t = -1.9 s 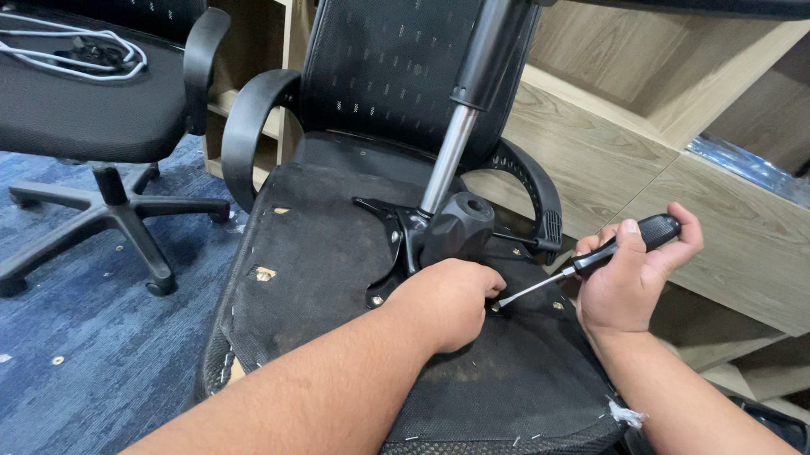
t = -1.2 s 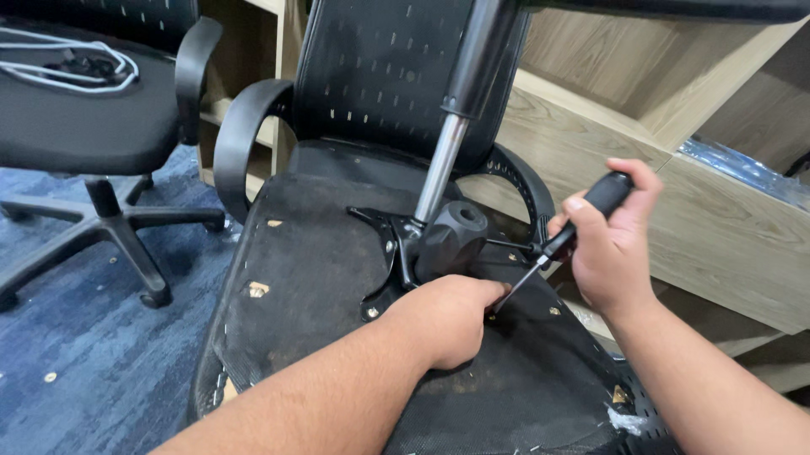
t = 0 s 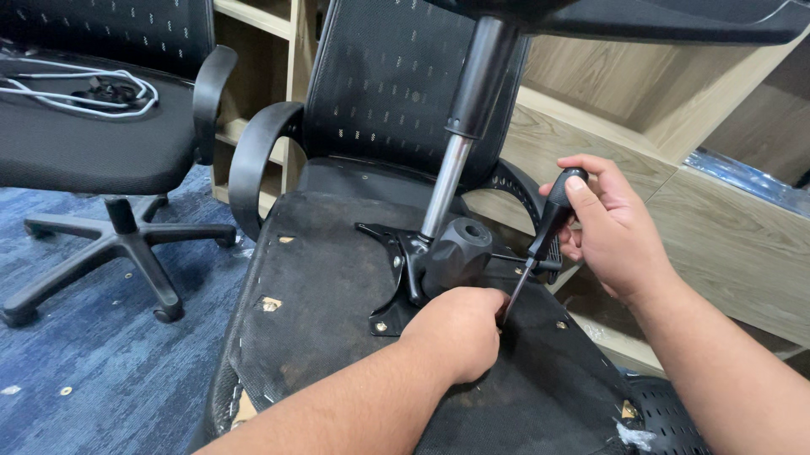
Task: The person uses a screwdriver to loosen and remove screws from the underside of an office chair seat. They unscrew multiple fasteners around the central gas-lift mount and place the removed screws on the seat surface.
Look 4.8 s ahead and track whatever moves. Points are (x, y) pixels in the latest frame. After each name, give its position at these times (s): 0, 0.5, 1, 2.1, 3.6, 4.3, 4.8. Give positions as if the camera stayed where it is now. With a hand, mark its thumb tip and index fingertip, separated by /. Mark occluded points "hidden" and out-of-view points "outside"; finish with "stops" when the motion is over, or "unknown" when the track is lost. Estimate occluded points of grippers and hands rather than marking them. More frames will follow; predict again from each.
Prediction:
black-handled screwdriver: (545, 235) (558, 238) (552, 237) (564, 237) stops
left hand: (490, 327)/(503, 318) (489, 329)/(505, 322) (514, 317)/(521, 305) (506, 324)/(514, 313) (496, 324)/(512, 310) stops
right hand: (573, 184)/(561, 165) (562, 185)/(569, 183) (550, 192)/(557, 187) (577, 205)/(570, 183) (570, 208)/(578, 193) (588, 210)/(572, 179) (573, 199)/(570, 181)

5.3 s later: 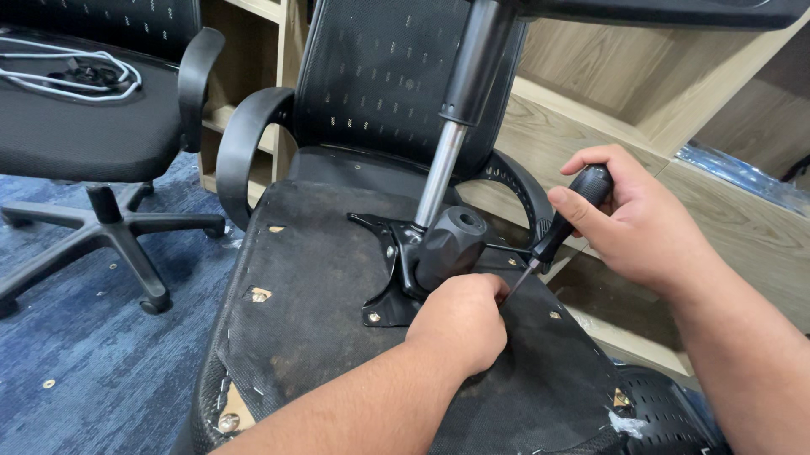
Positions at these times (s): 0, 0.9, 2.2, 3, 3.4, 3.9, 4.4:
right hand: (560, 202)/(569, 177) (566, 201)/(572, 180) (573, 205)/(580, 181) (576, 206)/(580, 185) (577, 203)/(581, 182) (584, 200)/(577, 170) (586, 201)/(573, 166)

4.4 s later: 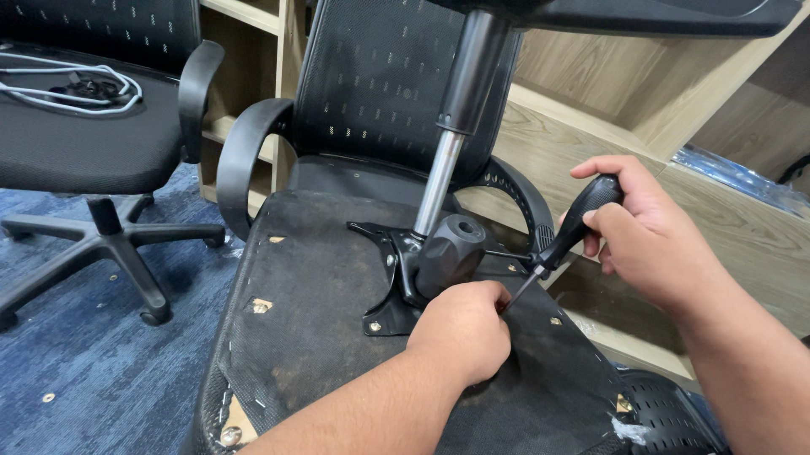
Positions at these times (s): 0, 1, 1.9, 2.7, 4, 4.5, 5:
black-handled screwdriver: (564, 239) (564, 237) (571, 241) (578, 250) (572, 254) (571, 253) (568, 249)
right hand: (583, 207)/(570, 172) (573, 204)/(578, 185) (585, 208)/(593, 189) (610, 221)/(606, 191) (582, 216)/(591, 188) (581, 215)/(592, 201) (588, 217)/(587, 181)

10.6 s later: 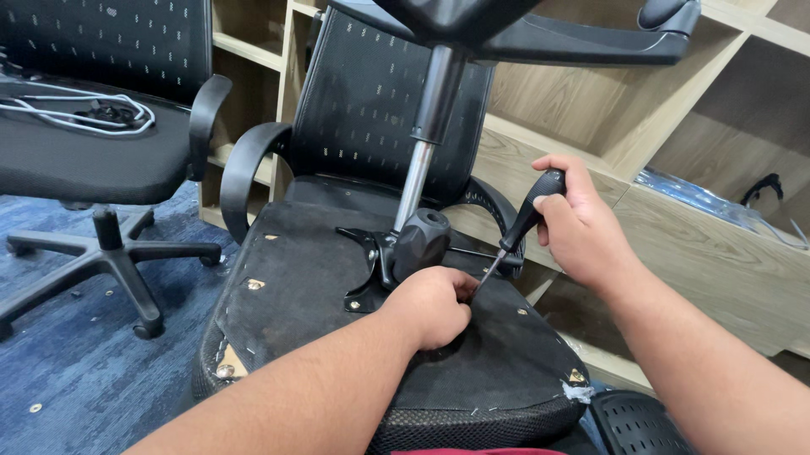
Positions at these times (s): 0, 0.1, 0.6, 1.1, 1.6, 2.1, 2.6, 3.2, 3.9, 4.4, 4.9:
right hand: (538, 200)/(533, 167) (532, 199)/(535, 173) (528, 197)/(533, 186) (526, 198)/(531, 186) (535, 205)/(539, 168) (530, 199)/(533, 171) (532, 198)/(533, 172) (530, 196)/(537, 186) (532, 195)/(530, 175) (528, 197)/(539, 183) (529, 196)/(531, 178)

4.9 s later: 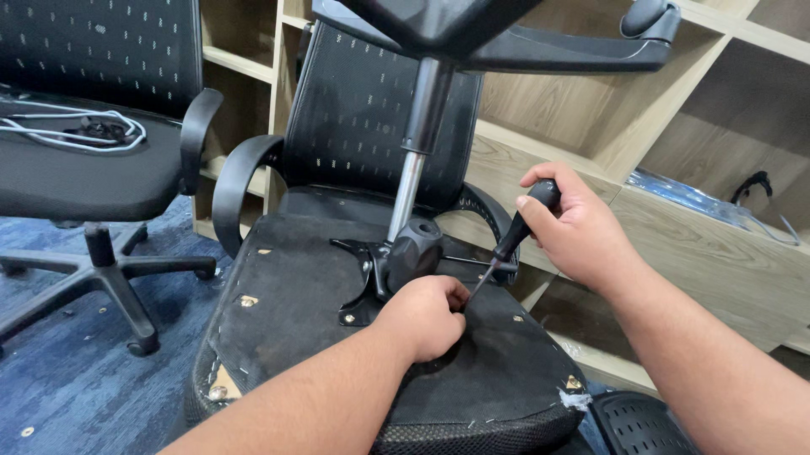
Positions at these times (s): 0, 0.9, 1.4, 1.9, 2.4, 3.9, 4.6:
black-handled screwdriver: (514, 235) (516, 235) (515, 237) (510, 234) (506, 239) (528, 249) (502, 233)
left hand: (460, 321)/(466, 303) (458, 321)/(465, 307) (457, 311)/(465, 280) (454, 317)/(480, 290) (462, 320)/(477, 298) (442, 316)/(459, 285) (448, 316)/(479, 291)
right hand: (519, 203)/(522, 185) (522, 197)/(526, 193) (522, 199)/(528, 188) (533, 204)/(524, 184) (521, 209)/(512, 187) (553, 211)/(557, 198) (505, 188)/(512, 182)

